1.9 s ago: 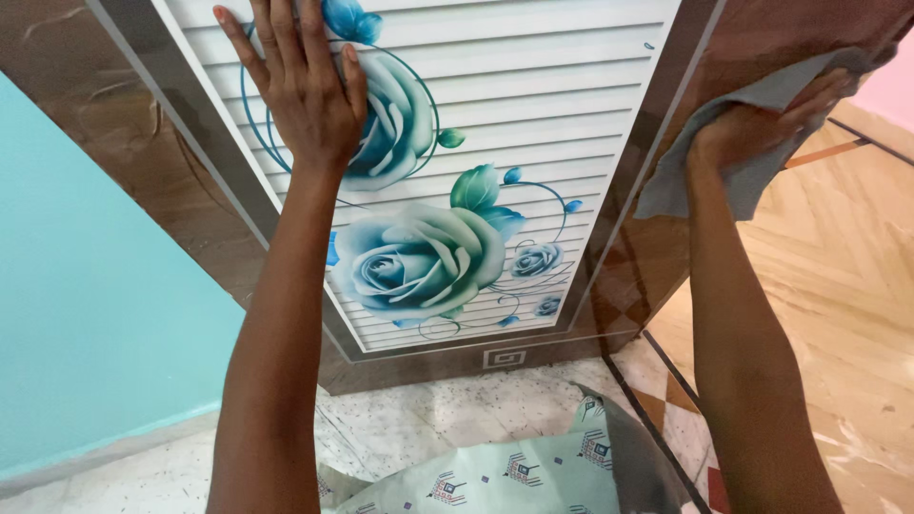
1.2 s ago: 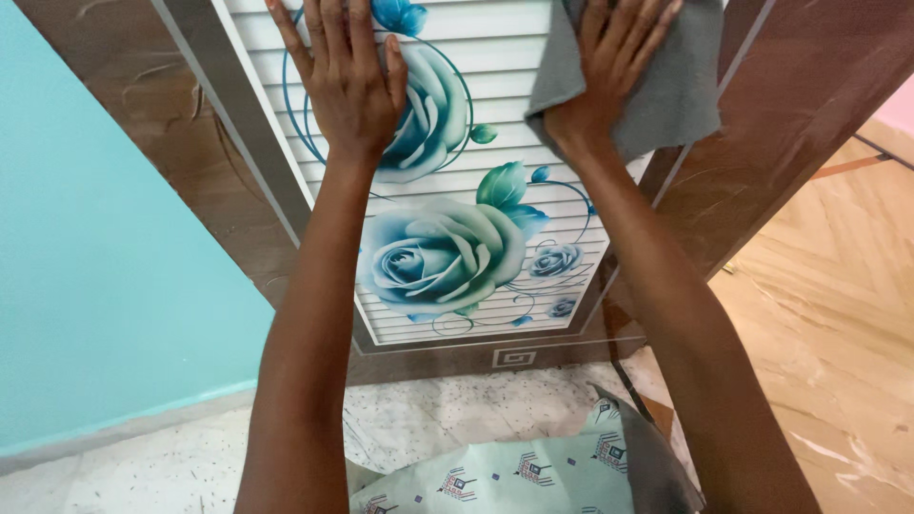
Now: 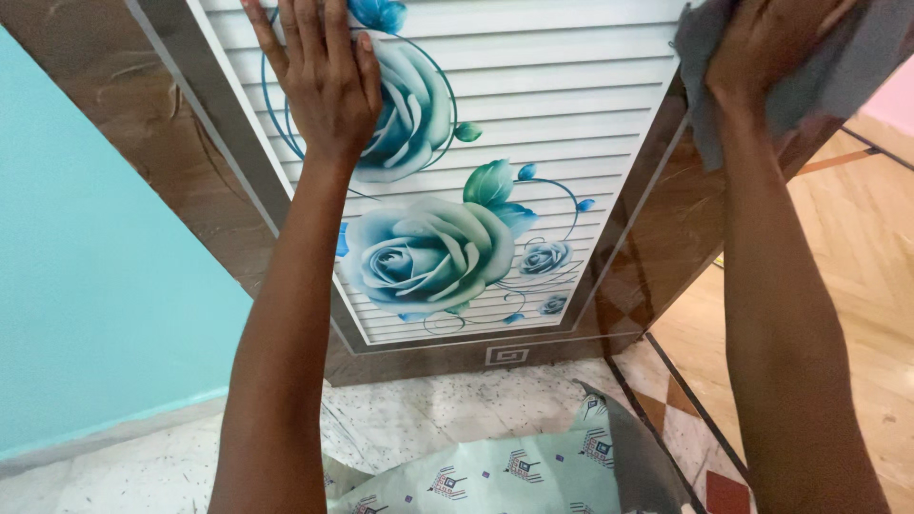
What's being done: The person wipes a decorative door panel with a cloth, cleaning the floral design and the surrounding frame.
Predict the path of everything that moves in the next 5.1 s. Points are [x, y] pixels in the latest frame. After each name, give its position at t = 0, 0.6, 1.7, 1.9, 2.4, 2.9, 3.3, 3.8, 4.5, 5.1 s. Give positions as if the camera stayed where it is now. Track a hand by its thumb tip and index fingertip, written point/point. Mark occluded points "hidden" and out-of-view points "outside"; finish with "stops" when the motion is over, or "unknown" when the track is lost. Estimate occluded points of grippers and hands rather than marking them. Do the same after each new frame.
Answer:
grey cleaning cloth: [785, 64] [708, 206] [527, 154] [504, 175] [564, 193] [700, 222] [669, 246] [646, 180] [488, 254] [653, 226]
right hand: outside [724, 143]/[775, 143] [454, 149]/[476, 106] [429, 185]/[430, 145] [515, 207]/[515, 174] [692, 189]/[738, 168] [706, 194]/[749, 204] [620, 130]/[684, 121] [461, 264]/[437, 255] [617, 231]/[627, 201]

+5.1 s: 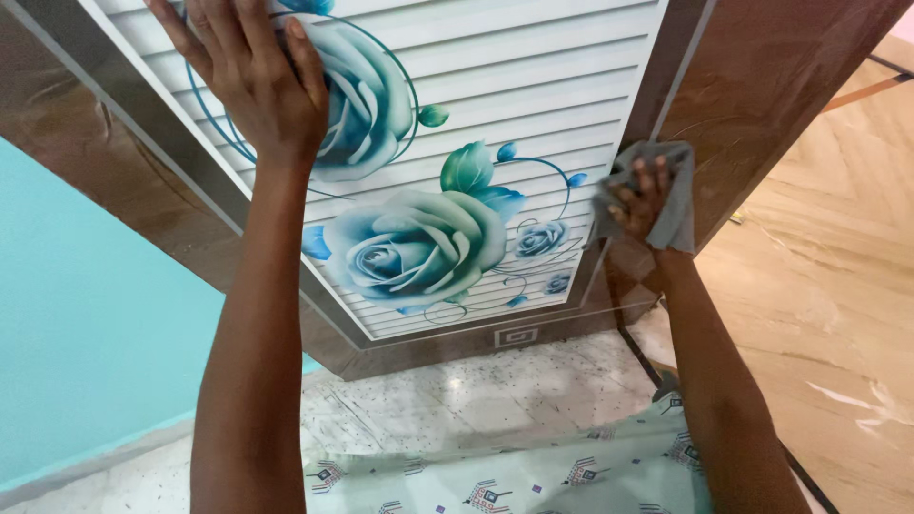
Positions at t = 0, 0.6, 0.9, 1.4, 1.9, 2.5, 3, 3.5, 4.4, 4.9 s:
grey cleaning cloth: [648, 197] [667, 227] [663, 197] [518, 167] [424, 238] [431, 147] [630, 141] [658, 179] [405, 221] [336, 246]
left hand: [287, 22]/outside [300, 19]/outside [298, 22]/outside [344, 89]/[291, 37] [365, 222]/[340, 185] [346, 224]/[300, 196] [388, 237]/[312, 198] [386, 237]/[311, 199] [403, 234]/[363, 200] [331, 214]/[270, 205]
right hand: [611, 205]/[618, 173] [688, 183]/[725, 197] [679, 153]/[723, 169] [449, 170]/[473, 133] [390, 266]/[374, 236] [388, 173]/[381, 124] [595, 121]/[634, 82] [665, 121]/[718, 118] [366, 237]/[347, 206] [480, 192]/[488, 154]

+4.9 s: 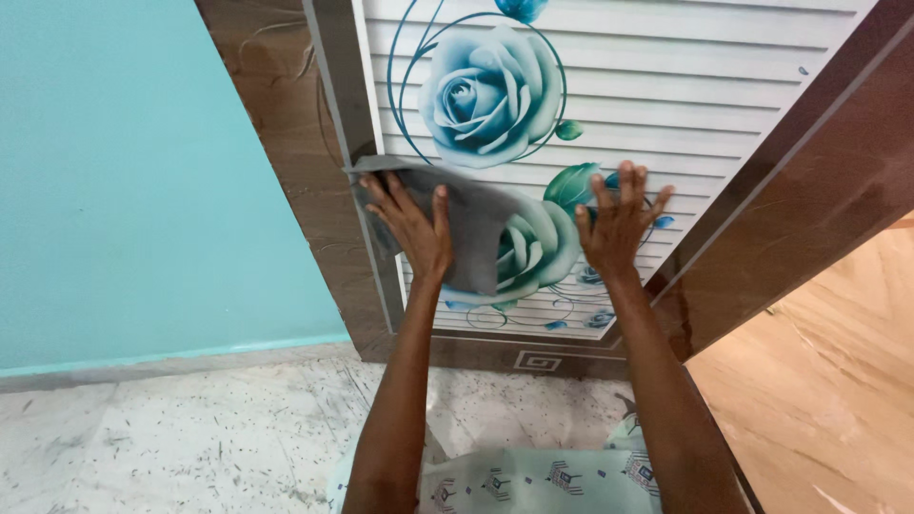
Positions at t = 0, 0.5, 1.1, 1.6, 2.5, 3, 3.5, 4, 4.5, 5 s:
grey cleaning cloth: [436, 221] [383, 211] [551, 161] [513, 98] [362, 260] [414, 257] [462, 226] [417, 267] [383, 233] [485, 231]
left hand: [444, 190]/[389, 169] [386, 174]/[332, 184] [596, 171]/[581, 115] [584, 106]/[565, 25] [366, 223]/[313, 229] [420, 222]/[417, 247] [506, 213]/[453, 195] [456, 282]/[450, 244] [399, 217]/[369, 205] [517, 227]/[476, 195]
right hand: [575, 208]/[596, 176] [617, 222]/[642, 194] stops

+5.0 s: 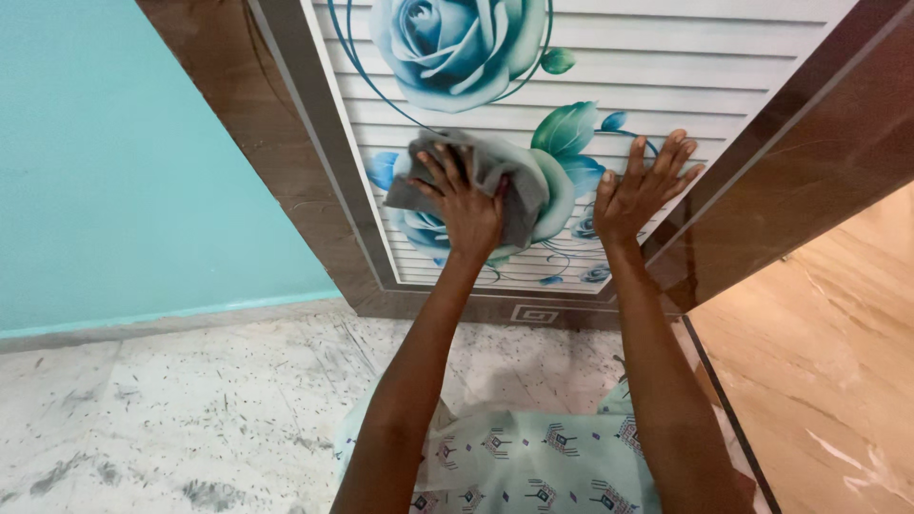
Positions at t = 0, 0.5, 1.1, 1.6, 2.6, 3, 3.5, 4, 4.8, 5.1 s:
grey cleaning cloth: [471, 186] [507, 235] [348, 234] [348, 246] [522, 212] [516, 175] [642, 201] [747, 225] [528, 201] [560, 181]
left hand: [506, 181]/[461, 146] [517, 250]/[557, 226] [373, 253]/[392, 216] [373, 232]/[332, 238] [489, 209]/[525, 218] [460, 189]/[451, 176] [495, 212]/[441, 149] [493, 212]/[439, 150] [486, 205]/[451, 147] [492, 213]/[455, 148]
right hand: [612, 171]/[640, 139] [615, 172]/[643, 139] [616, 173]/[646, 140] [617, 171]/[646, 139] [511, 244]/[508, 213] [492, 198]/[504, 160] [616, 206]/[639, 173] [756, 206]/[777, 202] [498, 218]/[482, 191] [526, 189]/[525, 147]

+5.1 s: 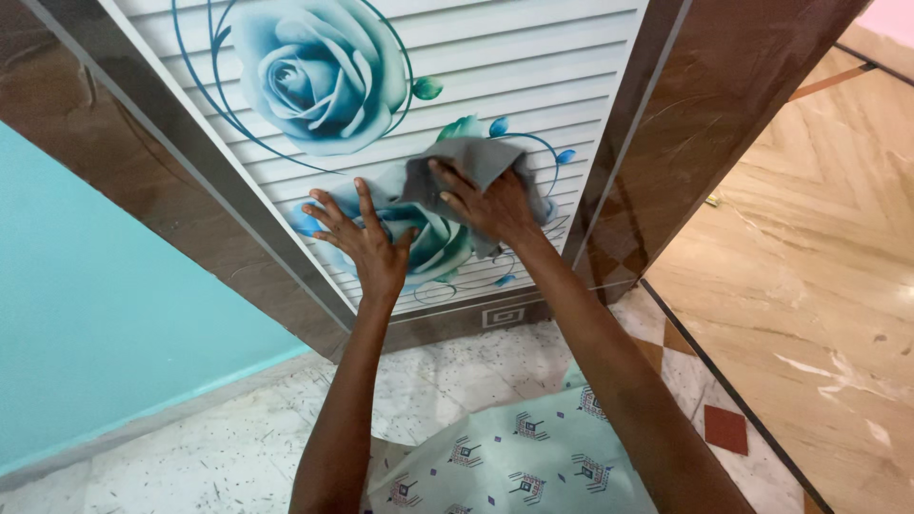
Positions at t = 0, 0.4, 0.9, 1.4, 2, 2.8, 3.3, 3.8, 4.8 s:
grey cleaning cloth: [474, 186] [593, 157] [642, 210] [602, 174] [444, 183] [634, 136] [656, 193] [647, 124] [433, 196]
right hand: [446, 201]/[433, 163] [571, 148]/[611, 116] [634, 178]/[671, 186] [606, 155]/[643, 159] [420, 193]/[410, 153] [615, 131]/[657, 114] [691, 167]/[704, 162] [631, 110]/[682, 92] [426, 211]/[393, 184]

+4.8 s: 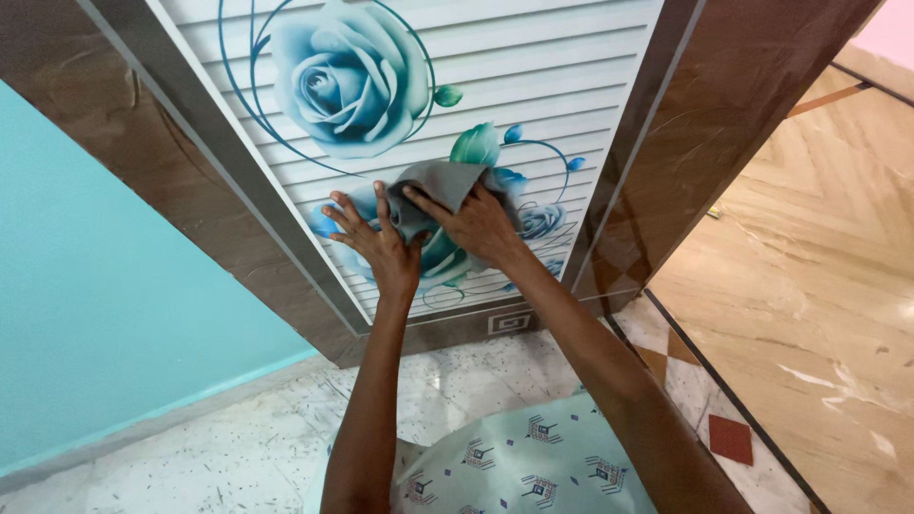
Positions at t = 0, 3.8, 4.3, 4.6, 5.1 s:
grey cleaning cloth: [448, 197] hidden hidden hidden [786, 28]

